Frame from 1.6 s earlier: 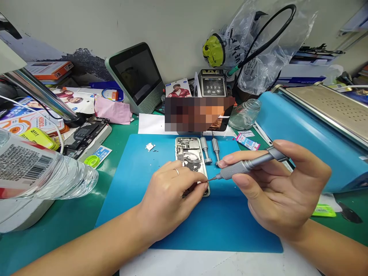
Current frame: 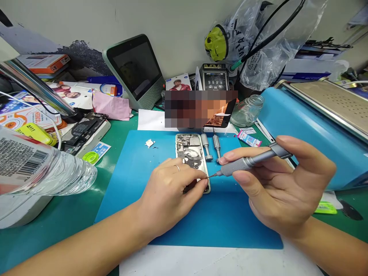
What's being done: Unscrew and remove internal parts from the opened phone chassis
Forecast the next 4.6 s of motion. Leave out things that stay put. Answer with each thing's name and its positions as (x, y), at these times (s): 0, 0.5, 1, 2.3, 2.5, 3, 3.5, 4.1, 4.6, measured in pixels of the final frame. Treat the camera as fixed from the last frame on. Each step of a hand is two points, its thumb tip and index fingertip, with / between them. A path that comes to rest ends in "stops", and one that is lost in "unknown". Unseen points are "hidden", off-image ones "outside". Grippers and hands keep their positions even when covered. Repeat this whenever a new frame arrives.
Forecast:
gray precision screwdriver: (251, 161) (257, 154) (238, 151) (203, 170) (201, 170) (198, 171) (197, 172) (198, 177) (198, 176)
left hand: (205, 178)/(209, 181) (205, 207)/(210, 197) (208, 234)/(202, 188) (217, 242)/(196, 189) (217, 242)/(196, 189) (217, 246)/(196, 191) (216, 244)/(196, 191) (210, 242)/(194, 194) (206, 246)/(192, 193)
right hand: (233, 171)/(282, 144) (239, 163)/(295, 138) (222, 162)/(264, 116) (204, 178)/(203, 151) (202, 179)/(200, 153) (204, 179)/(199, 156) (206, 180)/(194, 160) (210, 184)/(197, 175) (211, 184)/(200, 173)

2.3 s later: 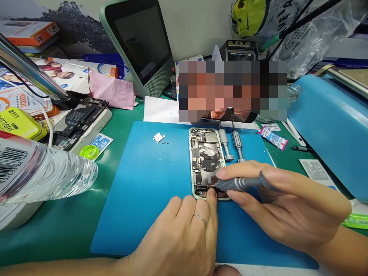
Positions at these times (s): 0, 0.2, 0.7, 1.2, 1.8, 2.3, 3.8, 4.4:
gray precision screwdriver: (241, 183) (239, 183) (237, 184) (236, 187) (242, 196) (241, 194) (244, 200) (245, 199)
left hand: (249, 269)/(214, 195) (248, 267)/(215, 196) (245, 268)/(214, 197) (244, 266)/(214, 198) (234, 260)/(213, 202) (228, 262)/(209, 199) (228, 262)/(208, 203) (227, 261)/(207, 202)
right hand: (232, 187)/(267, 165) (229, 188)/(261, 168) (233, 189)/(262, 173) (239, 192)/(250, 178) (252, 203)/(254, 202) (251, 201)/(261, 201) (257, 205)/(264, 211) (259, 204)/(264, 208)

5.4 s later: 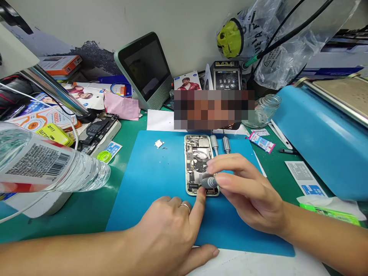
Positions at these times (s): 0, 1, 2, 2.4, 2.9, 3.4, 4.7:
gray precision screwdriver: (211, 182) (211, 185) (213, 181) (226, 175) (222, 178) (225, 175) (218, 174)
left hand: (215, 249)/(201, 194) (215, 251)/(199, 202) (216, 249)/(200, 197) (213, 248)/(202, 190) stops
right hand: (225, 185)/(212, 180) (224, 191)/(215, 190) (219, 189)/(218, 181) (225, 180)/(240, 159) (222, 184)/(225, 167) (223, 181)/(229, 160) (217, 180)/(221, 160)

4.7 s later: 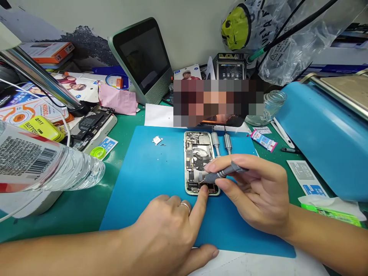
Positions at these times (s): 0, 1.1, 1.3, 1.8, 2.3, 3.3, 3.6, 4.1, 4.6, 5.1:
gray precision screwdriver: (221, 173) (213, 178) (213, 178) (213, 180) (211, 181) (214, 177) (214, 178) (214, 180) (212, 177) (211, 178)
left hand: (213, 245)/(205, 190) (213, 245)/(201, 200) (212, 244)/(201, 200) (214, 244)/(202, 200) (214, 244)/(200, 201) (214, 245)/(202, 202) (214, 246)/(202, 204) (215, 243)/(201, 205) (216, 246)/(204, 194) (214, 246)/(201, 202)
right hand: (219, 180)/(226, 158) (212, 187)/(216, 173) (210, 187)/(216, 173) (212, 186)/(219, 171) (209, 188)/(210, 173) (212, 183)/(220, 176) (212, 185)/(218, 176) (212, 188)/(218, 181) (218, 183)/(221, 171) (220, 188)/(213, 178)

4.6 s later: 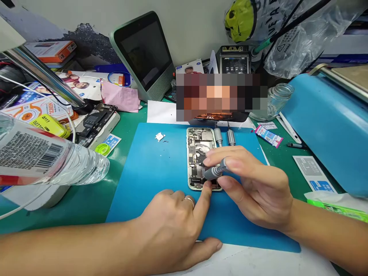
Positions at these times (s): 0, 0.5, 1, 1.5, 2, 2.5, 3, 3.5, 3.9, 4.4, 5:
gray precision screwdriver: (215, 171) (214, 172) (216, 172) (217, 173) (217, 171) (218, 173) (238, 166) (243, 166) (237, 167) (256, 163) (251, 163)
left hand: (220, 240)/(207, 189) (218, 240)/(204, 198) (218, 239)/(206, 193) (217, 239)/(205, 195) (216, 238)/(204, 195) (217, 239)/(205, 195) (214, 239)/(210, 186) (213, 237)/(211, 185) (215, 239)/(210, 183) (227, 238)/(211, 185) (225, 240)/(214, 187)
right hand: (222, 177)/(225, 164) (224, 182)/(217, 171) (223, 179)/(220, 173) (219, 180)/(220, 174) (217, 180)/(223, 170) (217, 183)/(226, 167) (232, 174)/(255, 152) (237, 176)/(260, 152) (232, 176)/(247, 151) (247, 175)/(278, 147) (244, 173)/(271, 147)

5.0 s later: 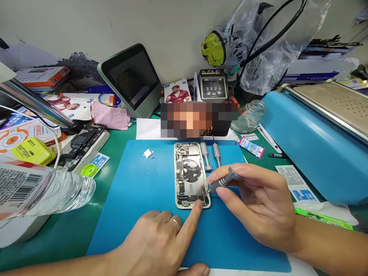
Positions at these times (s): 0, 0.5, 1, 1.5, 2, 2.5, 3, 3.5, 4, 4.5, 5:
gray precision screwdriver: (224, 180) (222, 188) (220, 187) (219, 194) (220, 189) stops
left hand: (209, 263)/(199, 204) (201, 261)/(199, 203) (202, 260)/(199, 203) (202, 261)/(199, 204) (202, 262)/(197, 204) (202, 261)/(197, 203) (201, 262)/(198, 205) (202, 260)/(198, 203) (206, 258)/(198, 202) stops
right hand: (223, 189)/(234, 166) (221, 196)/(230, 181) (220, 195)/(225, 178) (217, 200)/(224, 187) (219, 192)/(226, 177) (218, 193)/(228, 178) (222, 193)/(228, 178) (219, 195)/(227, 184) (221, 195)/(226, 183) (224, 196)/(228, 182) (224, 198)/(227, 184)

